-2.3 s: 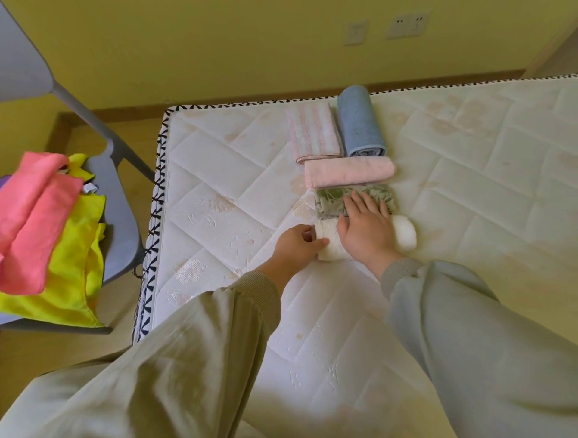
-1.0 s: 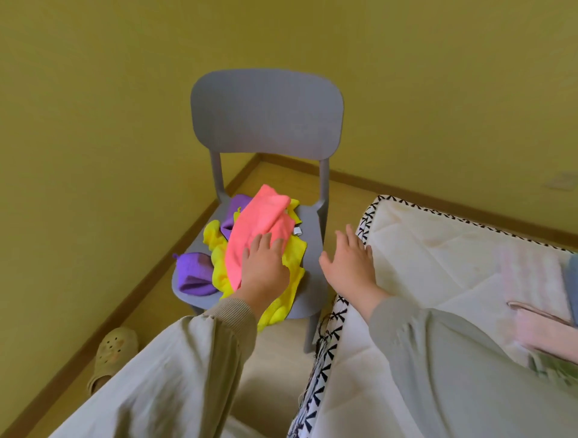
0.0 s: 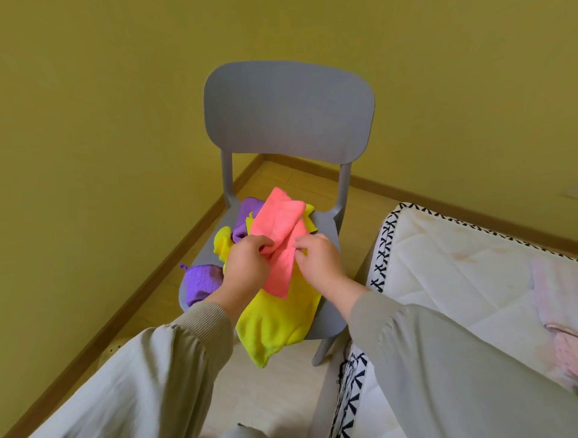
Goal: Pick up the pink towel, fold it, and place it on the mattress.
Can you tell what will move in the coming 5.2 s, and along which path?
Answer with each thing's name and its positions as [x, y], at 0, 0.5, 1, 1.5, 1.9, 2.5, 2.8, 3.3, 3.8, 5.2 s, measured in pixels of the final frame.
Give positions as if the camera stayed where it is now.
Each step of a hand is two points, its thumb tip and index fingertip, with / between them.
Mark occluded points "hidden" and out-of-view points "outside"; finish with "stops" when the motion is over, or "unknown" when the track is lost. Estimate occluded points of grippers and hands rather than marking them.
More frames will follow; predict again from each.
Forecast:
bright coral-pink towel: [280, 238] [348, 190] [475, 282] [550, 369] [482, 352] [519, 288] [503, 289] [506, 393] outside [433, 364]
left hand: [262, 252]/[273, 241] [335, 118]/[357, 113] unknown
right hand: [296, 249]/[291, 245] [382, 112]/[375, 118] outside unknown

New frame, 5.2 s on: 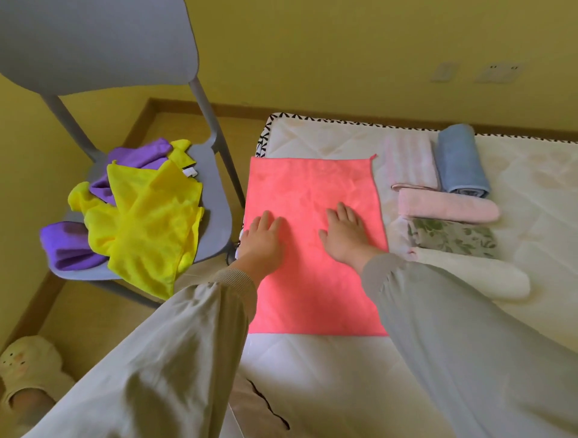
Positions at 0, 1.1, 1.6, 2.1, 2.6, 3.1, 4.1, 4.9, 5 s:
bright coral-pink towel: [312, 246] [313, 254] [304, 220] [301, 183] [301, 210] [299, 210] [307, 226] stops
left hand: [277, 238]/[278, 216] [259, 168]/[255, 170] [245, 140]/[249, 141] [237, 140]/[237, 138] [231, 233]/[241, 223] [228, 233]/[235, 226] [236, 240]/[228, 220] [291, 214]/[287, 191] [292, 214]/[286, 192]
right hand: [321, 227]/[331, 205] [345, 169]/[376, 162] [367, 142]/[368, 139] [377, 109]/[360, 124] [368, 232]/[364, 226] [366, 235]/[360, 231] [382, 232]/[376, 225] [309, 218]/[315, 198] [307, 215]/[312, 194]

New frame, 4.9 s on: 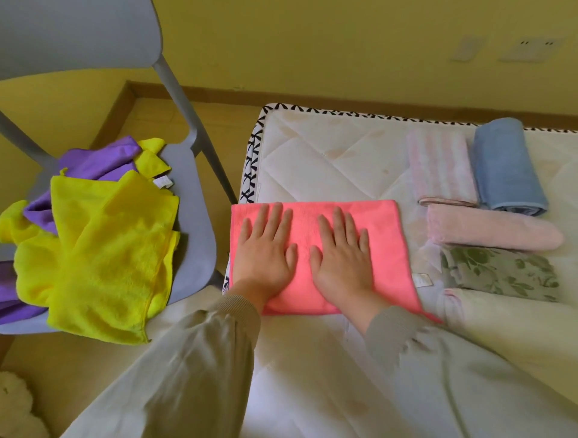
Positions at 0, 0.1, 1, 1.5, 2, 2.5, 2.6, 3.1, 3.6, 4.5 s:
bright coral-pink towel: [318, 257] [318, 258] [316, 259] [317, 256] [315, 255] [324, 256] [324, 256] [321, 270] [363, 282] [306, 238]
left hand: [293, 242]/[287, 209] [293, 241]/[286, 210] [292, 242]/[280, 207] [301, 256]/[294, 222] [298, 256]/[292, 222] [300, 255]/[294, 222] [302, 258]/[294, 221] [309, 215]/[311, 169] [362, 144]/[363, 144] [162, 44]/[178, 72]
right hand: [315, 246]/[323, 216] [313, 243]/[319, 212] [320, 240]/[325, 212] [321, 237]/[326, 207] [356, 226]/[379, 202] [385, 210]/[391, 218] [387, 210]/[386, 215] [337, 208]/[349, 215] [350, 176]/[388, 176] [431, 134]/[464, 116]

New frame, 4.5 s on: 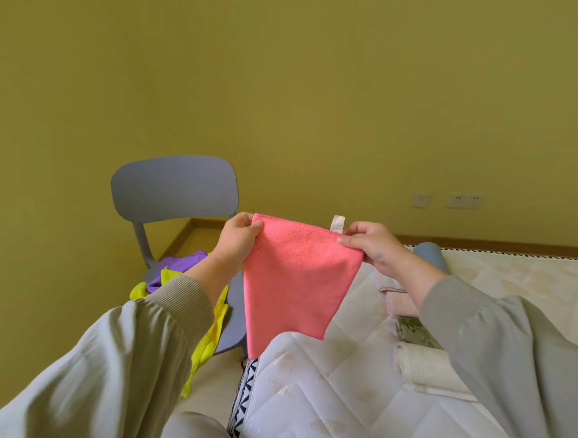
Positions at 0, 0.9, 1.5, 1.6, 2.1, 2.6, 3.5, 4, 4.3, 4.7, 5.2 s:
bright coral-pink towel: [296, 275] [287, 277] [297, 287] [302, 285] [325, 335] [313, 332] [307, 325] [307, 328] [307, 329] stops
left hand: [259, 219]/[264, 226] [257, 226]/[260, 232] [272, 235]/[275, 240] [275, 240]/[273, 244] [277, 265]/[278, 268] [282, 274]/[284, 275] [274, 331]/[280, 328] [268, 344]/[279, 341] [267, 347]/[274, 349] [282, 322]/[287, 310] [298, 323]/[294, 304]
right hand: [336, 242]/[341, 237] [329, 252]/[335, 243] [334, 249]/[336, 251] [338, 254]/[339, 253] [346, 271]/[347, 271] [334, 273]/[337, 277] [336, 330]/[336, 339] [340, 345]/[337, 354] [335, 348]/[333, 360] [321, 319]/[317, 307] [316, 328]/[324, 310]

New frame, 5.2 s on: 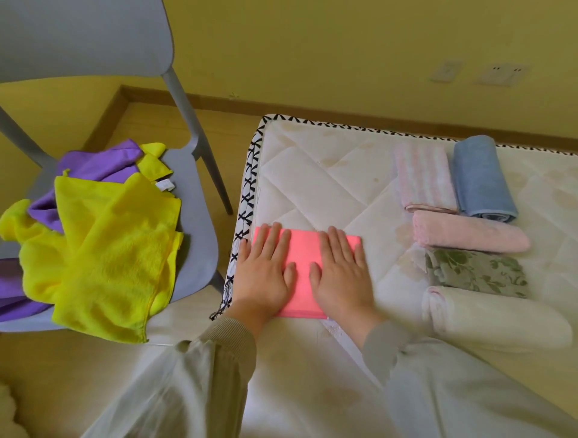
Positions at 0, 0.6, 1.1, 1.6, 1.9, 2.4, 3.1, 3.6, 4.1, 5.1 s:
bright coral-pink towel: [304, 271] [306, 271] [310, 273] [316, 271] [323, 264] [333, 254] [320, 304] [320, 300] [315, 275] [317, 302]
left hand: [292, 260]/[284, 231] [282, 256]/[255, 224] [279, 256]/[255, 225] [284, 241]/[275, 195] [313, 239]/[308, 232] [323, 216]/[334, 222] [268, 280]/[275, 280] [289, 284]/[287, 285] [279, 268]/[284, 260] [283, 303]/[276, 273]
right hand: [316, 264]/[325, 236] [336, 259]/[347, 230] [350, 248]/[355, 246] [340, 250]/[346, 248] [333, 225]/[346, 221] [418, 197]/[372, 244] [346, 281]/[347, 280] [342, 282]/[340, 274] [340, 266]/[338, 258] [362, 279]/[359, 293]

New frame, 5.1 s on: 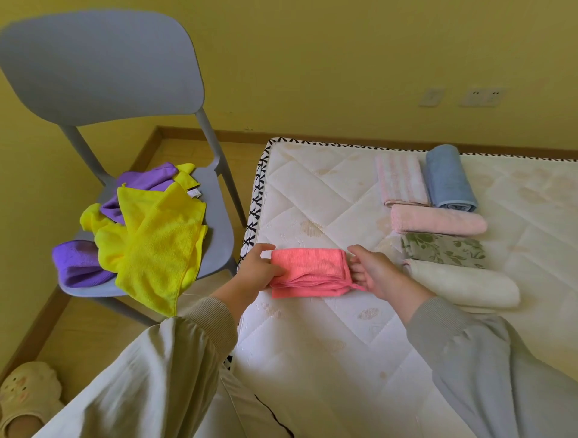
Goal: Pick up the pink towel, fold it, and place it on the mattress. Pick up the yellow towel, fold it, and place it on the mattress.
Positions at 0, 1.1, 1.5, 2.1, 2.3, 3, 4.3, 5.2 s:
bright coral-pink towel: [310, 272] [306, 273] [306, 275] [311, 277] [312, 273] [344, 213] [397, 172] [408, 172]
left hand: [283, 272]/[277, 251] [294, 261]/[297, 237] [293, 276]/[289, 248] [288, 259]/[275, 268] [292, 269]/[287, 266] [313, 219]/[313, 222] [335, 219]/[331, 198] [296, 212]/[298, 192]
right hand: [345, 253]/[342, 264] [315, 265]/[316, 242] [320, 277]/[327, 251] [326, 272]/[328, 266] [327, 265]/[327, 266] [348, 215]/[349, 208] [405, 158]/[405, 140] [329, 187]/[335, 173]

